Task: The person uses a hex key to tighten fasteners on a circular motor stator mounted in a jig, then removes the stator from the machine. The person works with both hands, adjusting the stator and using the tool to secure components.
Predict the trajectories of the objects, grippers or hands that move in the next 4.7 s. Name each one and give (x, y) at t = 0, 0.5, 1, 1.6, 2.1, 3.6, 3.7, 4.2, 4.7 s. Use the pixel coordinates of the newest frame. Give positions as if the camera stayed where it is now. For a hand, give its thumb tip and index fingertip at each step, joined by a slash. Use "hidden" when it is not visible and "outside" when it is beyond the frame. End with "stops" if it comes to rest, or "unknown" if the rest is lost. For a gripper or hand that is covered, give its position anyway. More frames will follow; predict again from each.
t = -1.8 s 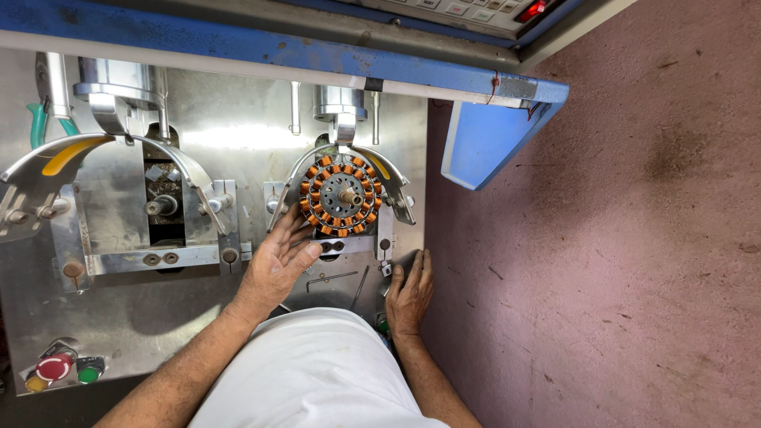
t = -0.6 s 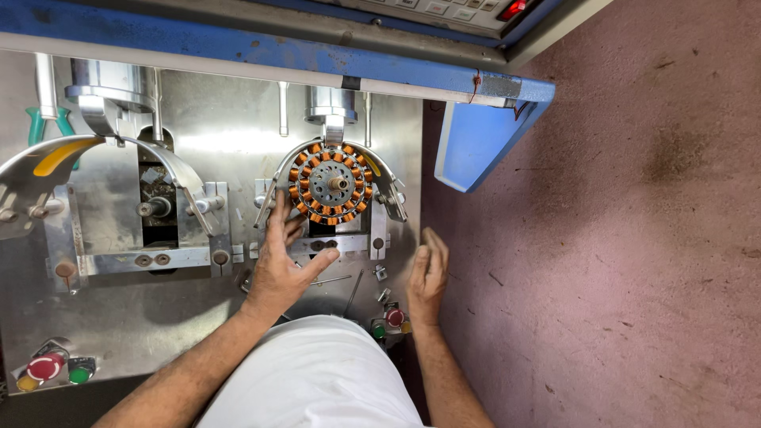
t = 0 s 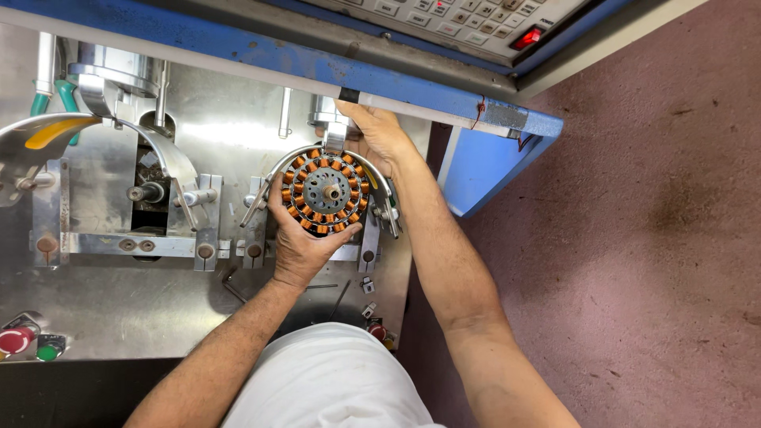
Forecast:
left hand: (356, 231)/(284, 174) (355, 233)/(285, 172) (355, 226)/(278, 176) (354, 226)/(278, 178) (332, 251)/(272, 190) (307, 271)/(274, 210) (306, 270)/(274, 209) (301, 272)/(272, 212) (309, 265)/(279, 206)
right hand: (339, 102)/(330, 109) (341, 103)/(337, 110) (340, 99)/(338, 107) (340, 102)/(340, 106) (387, 304)/(388, 296) (358, 343)/(382, 314) (358, 343)/(381, 313) (376, 321)/(394, 300) (374, 330)/(385, 321)

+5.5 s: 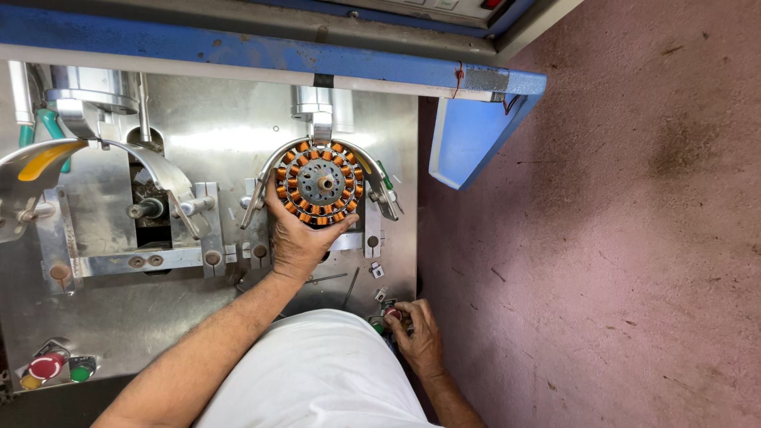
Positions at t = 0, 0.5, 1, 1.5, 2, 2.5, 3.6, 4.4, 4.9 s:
left hand: (354, 222)/(280, 171) (352, 227)/(282, 171) (330, 234)/(271, 180) (304, 268)/(289, 227) (303, 265)/(302, 238) (307, 263)/(305, 240) stops
right hand: (389, 318)/(398, 307) (388, 318)/(398, 306) (388, 317)/(398, 306) (399, 267)/(409, 257) (391, 212)/(405, 199) (397, 211)/(406, 197) stops

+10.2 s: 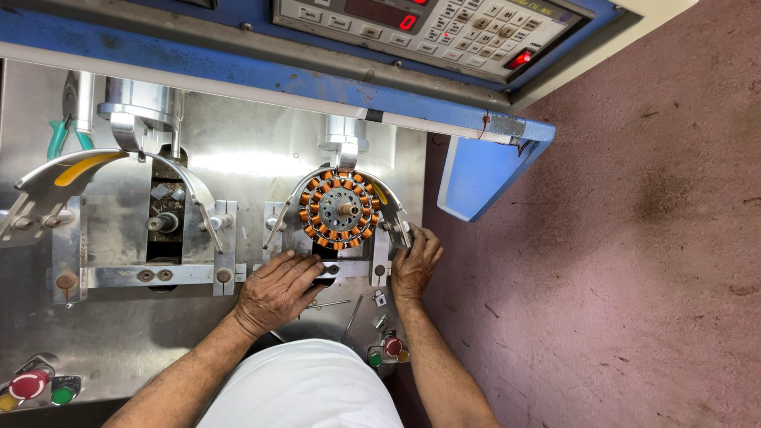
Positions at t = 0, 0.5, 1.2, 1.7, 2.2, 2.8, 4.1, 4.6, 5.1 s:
left hand: (322, 286)/(319, 263) (321, 284)/(319, 261) (321, 285)/(319, 263) (322, 284)/(319, 262) (321, 284)/(319, 262) (321, 285)/(319, 262) (320, 287)/(319, 264) (321, 287)/(319, 262) (317, 300)/(316, 274)

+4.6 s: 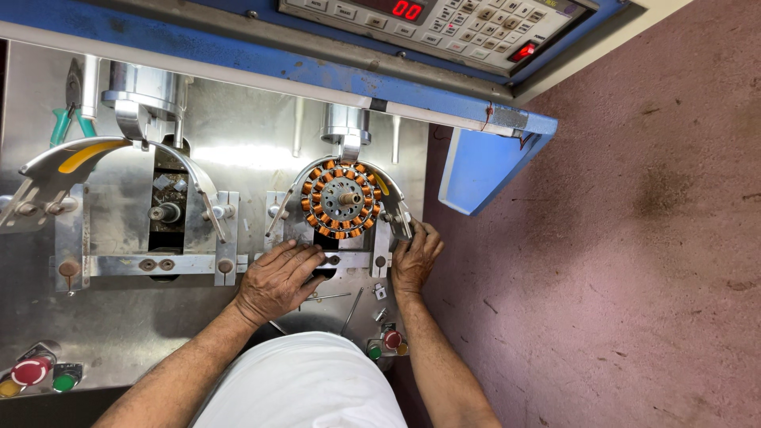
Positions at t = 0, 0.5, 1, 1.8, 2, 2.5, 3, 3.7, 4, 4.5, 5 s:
left hand: (322, 278)/(321, 253) (319, 291)/(318, 264) (302, 300)/(298, 279) (281, 211)/(271, 188) (294, 177)/(268, 142) (307, 135)/(285, 128) (316, 115)/(296, 118) (320, 107)/(300, 104) (326, 109)/(310, 110) (342, 109)/(320, 108) (343, 168)/(322, 133)
right hand: (403, 229)/(411, 220) (403, 232)/(411, 221) (392, 293)/(411, 277) (384, 295)/(406, 280) (393, 292)/(412, 276) (426, 222)/(429, 204) (413, 148)/(414, 138) (400, 137)/(401, 133) (397, 134)/(400, 133) (388, 140)/(392, 141) (387, 134)/(393, 127)

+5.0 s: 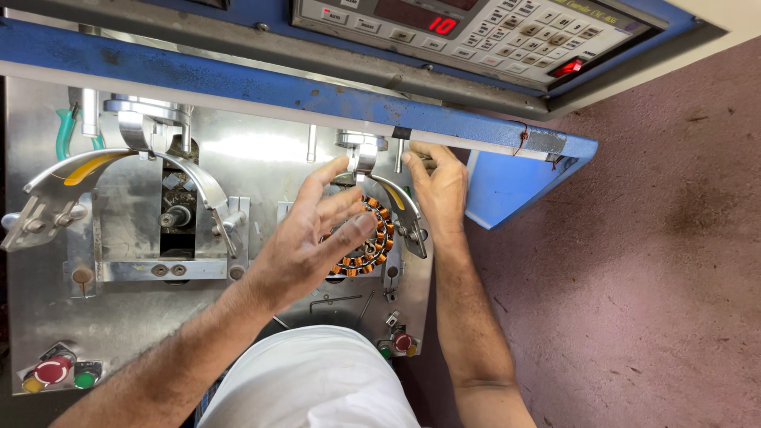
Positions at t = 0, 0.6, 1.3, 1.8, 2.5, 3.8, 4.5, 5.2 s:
thin copper wire: hidden hidden (376, 293) (377, 325) (369, 293) (362, 260) (382, 246) (357, 257)
left hand: (363, 220)/(338, 163) (315, 246)/(325, 227) (379, 356)/(372, 341) (364, 407)/(363, 398) (331, 332)/(341, 336) outside (291, 406)/(291, 395) (266, 378)/(264, 369)
right hand: (405, 154)/(412, 145) (321, 150)/(290, 139) (394, 314)/(399, 309) (408, 342)/(397, 331) (394, 288)/(395, 312) (392, 266)/(375, 265) (391, 228)/(399, 234) (354, 278)/(369, 286)

